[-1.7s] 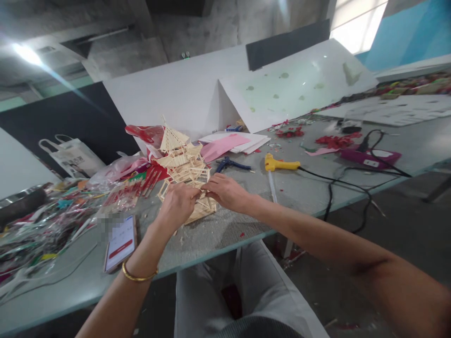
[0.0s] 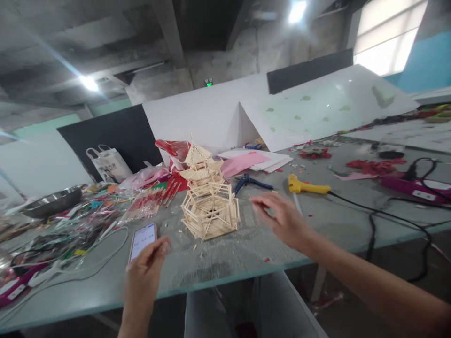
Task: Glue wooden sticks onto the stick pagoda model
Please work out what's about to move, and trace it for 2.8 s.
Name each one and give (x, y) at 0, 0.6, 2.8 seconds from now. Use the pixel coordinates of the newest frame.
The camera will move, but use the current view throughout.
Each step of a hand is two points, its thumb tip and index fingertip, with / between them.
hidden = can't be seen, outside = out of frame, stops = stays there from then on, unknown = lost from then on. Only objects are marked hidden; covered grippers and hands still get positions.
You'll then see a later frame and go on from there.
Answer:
left hand: (168, 244)/(167, 238) (175, 210)/(183, 212) (171, 219)/(181, 222)
right hand: (255, 209)/(248, 206) (247, 213)/(241, 211) (250, 215)/(245, 216)

